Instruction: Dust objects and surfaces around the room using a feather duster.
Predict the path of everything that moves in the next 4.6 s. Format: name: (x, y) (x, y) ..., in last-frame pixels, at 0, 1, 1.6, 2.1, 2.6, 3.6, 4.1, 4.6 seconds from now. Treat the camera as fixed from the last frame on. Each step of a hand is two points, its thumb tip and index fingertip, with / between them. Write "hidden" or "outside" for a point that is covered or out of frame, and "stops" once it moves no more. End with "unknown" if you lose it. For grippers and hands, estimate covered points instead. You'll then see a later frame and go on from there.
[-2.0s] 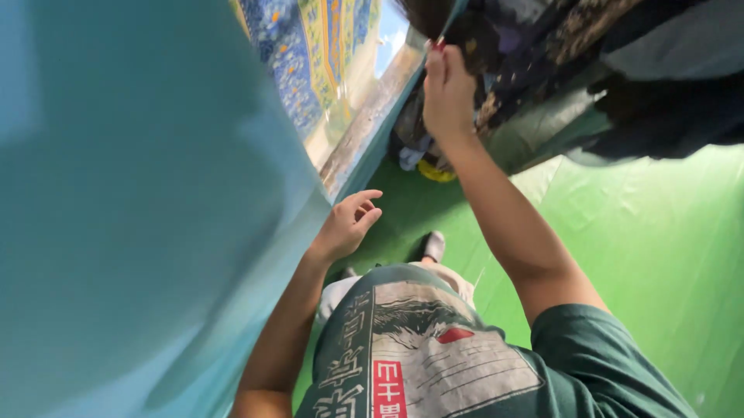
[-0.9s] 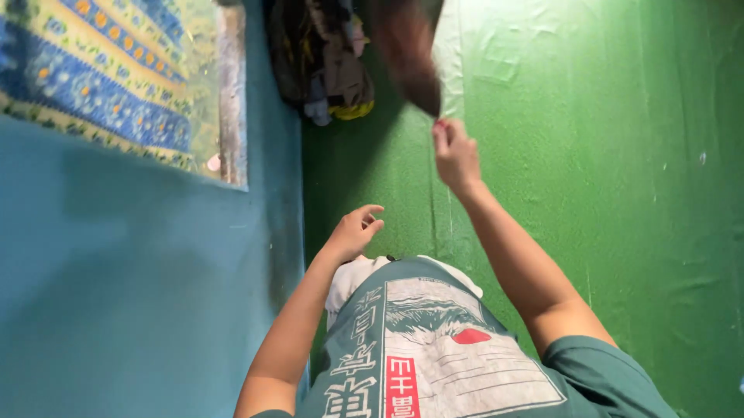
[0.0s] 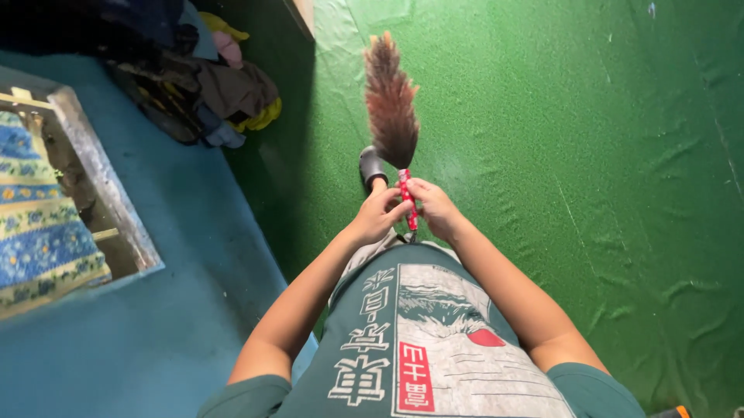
brown feather duster with red handle: (393, 125) hidden outside outside outside hidden hidden outside
left hand: (410, 206)/(408, 193) outside outside outside outside unknown
right hand: (408, 183)/(396, 187) outside outside outside outside outside outside outside

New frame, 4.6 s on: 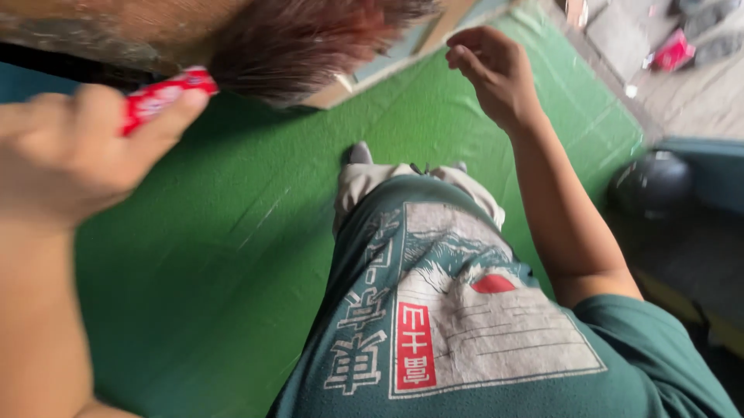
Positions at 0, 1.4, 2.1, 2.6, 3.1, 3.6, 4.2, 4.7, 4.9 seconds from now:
brown feather duster with red handle: (285, 52) (470, 34) (571, 4) outside outside outside outside outside outside
left hand: (156, 111)/(198, 89) (442, 30)/(445, 23) (545, 15)/(538, 12) outside outside outside outside outside outside
right hand: (456, 51)/(451, 47) (572, 201)/(572, 193) (639, 174)/(635, 174) (736, 226)/(730, 223) outside (731, 332)/(727, 327) outside outside unknown

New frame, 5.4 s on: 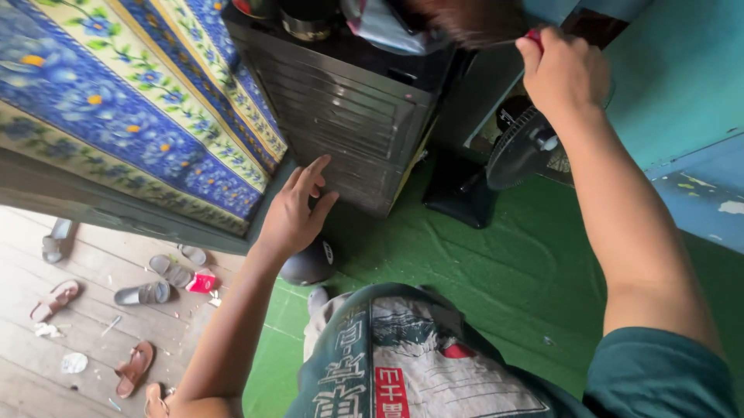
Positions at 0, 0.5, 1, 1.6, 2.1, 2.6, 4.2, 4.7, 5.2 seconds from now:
brown feather duster with red handle: (477, 21) (506, 41) (528, 24) outside outside (470, 6) hidden hidden hidden
left hand: (334, 198)/(325, 155) (442, 179)/(438, 137) (443, 68)/(426, 40) (450, 16)/outside outside (393, 41)/(376, 39) (517, 55)/(515, 30) (529, 108)/(536, 91) (580, 165)/(590, 152)
right hand: (521, 40)/(540, 42) (552, 66)/(566, 68) (567, 54)/(576, 62) (564, 21)/(571, 22) outside outside outside unknown

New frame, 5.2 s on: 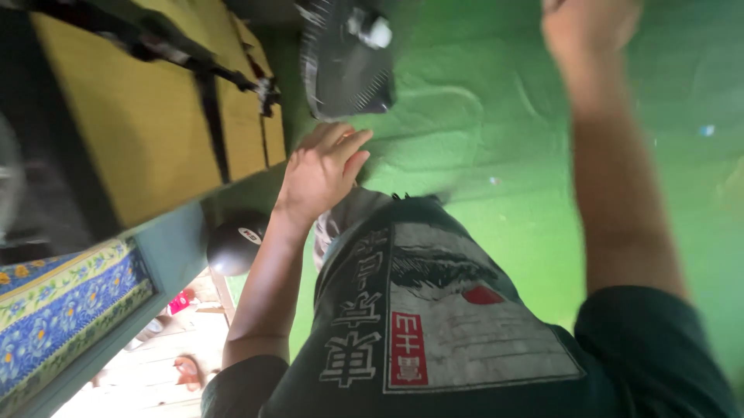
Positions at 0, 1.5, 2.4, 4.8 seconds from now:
left hand: (364, 159)/(367, 137) outside outside outside

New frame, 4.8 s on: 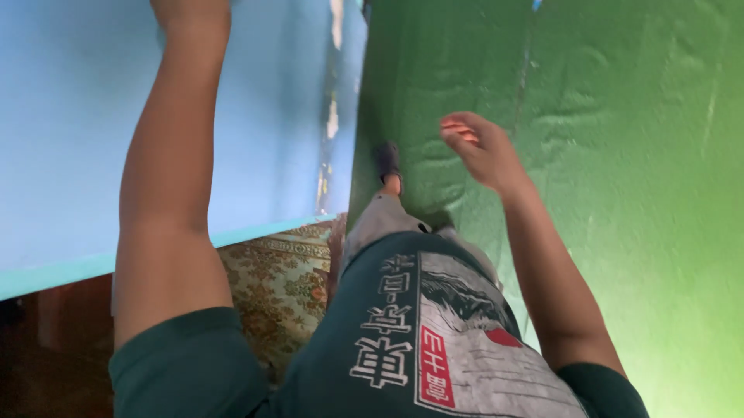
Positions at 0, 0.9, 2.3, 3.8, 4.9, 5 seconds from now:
brown feather duster with red handle: hidden (308, 29) outside hidden outside outside
left hand: (214, 21)/(212, 15) (295, 48)/(292, 43) outside outside outside outside
right hand: (450, 131)/(447, 122) (394, 24)/(401, 2) outside outside outside outside

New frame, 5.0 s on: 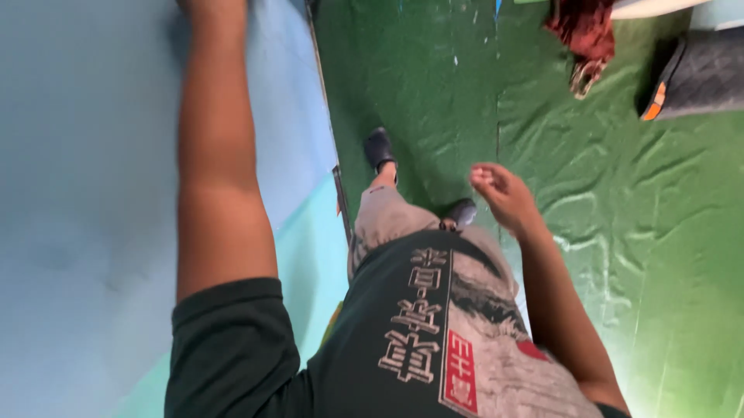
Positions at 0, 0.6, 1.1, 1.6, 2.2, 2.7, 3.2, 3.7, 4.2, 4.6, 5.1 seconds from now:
brown feather duster with red handle: (277, 44) (305, 24) (335, 3) outside outside outside outside outside outside outside outside
left hand: (245, 25)/(244, 27) outside (319, 47)/(310, 36) (682, 62)/(708, 38) outside outside outside outside outside outside outside
right hand: (477, 181)/(474, 172) (503, 178)/(498, 163) (547, 230)/(539, 214) (612, 276)/(603, 265) (712, 265)/(702, 256) outside outside outside outside outside outside

